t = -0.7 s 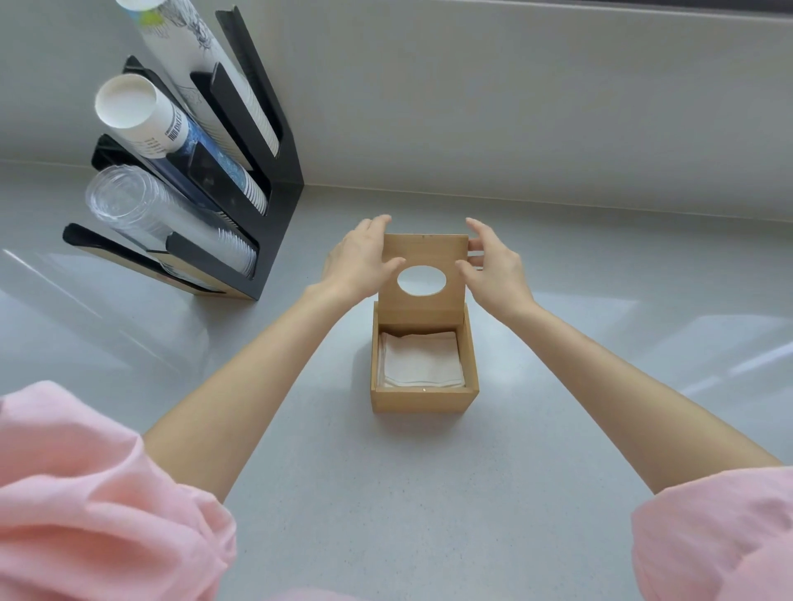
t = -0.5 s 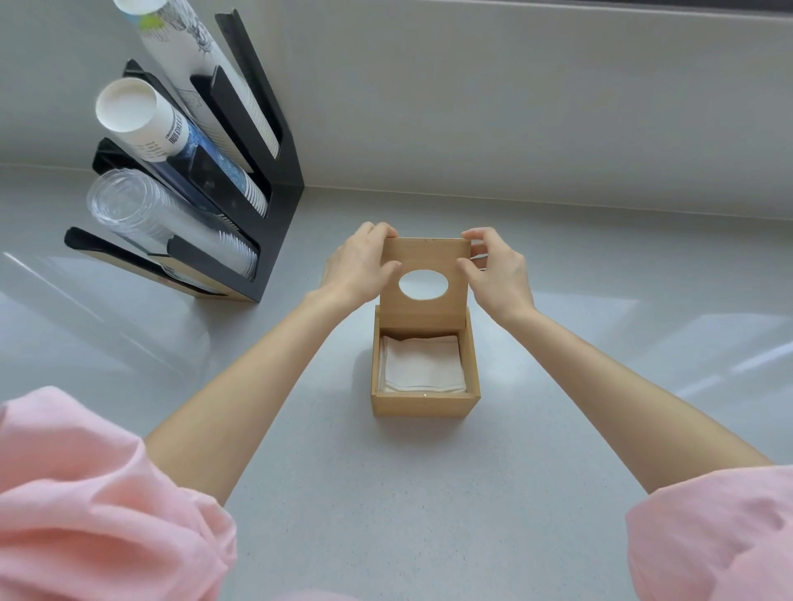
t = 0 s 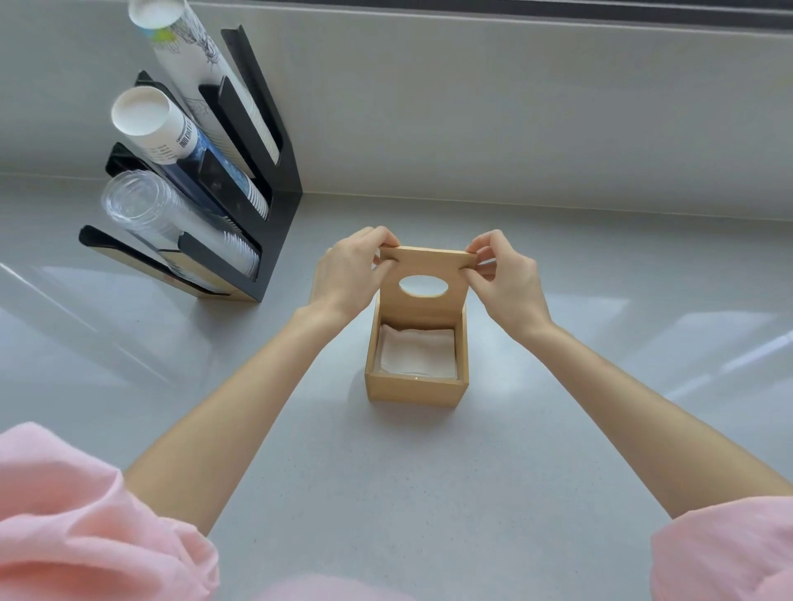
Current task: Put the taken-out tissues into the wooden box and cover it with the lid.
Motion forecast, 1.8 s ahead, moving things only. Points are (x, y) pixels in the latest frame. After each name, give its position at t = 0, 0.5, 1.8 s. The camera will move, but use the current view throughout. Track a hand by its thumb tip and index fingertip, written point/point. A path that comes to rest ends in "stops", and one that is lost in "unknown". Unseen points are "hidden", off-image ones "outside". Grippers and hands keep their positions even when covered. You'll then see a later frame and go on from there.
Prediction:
wooden tissue box lid with oval hole: (424, 284) (424, 322) (420, 337)
left hand: (390, 256)/(392, 248) (384, 335)/(396, 324) (393, 379)/(400, 337)
right hand: (466, 266)/(468, 255) (469, 339)/(452, 323) (450, 384)/(443, 340)

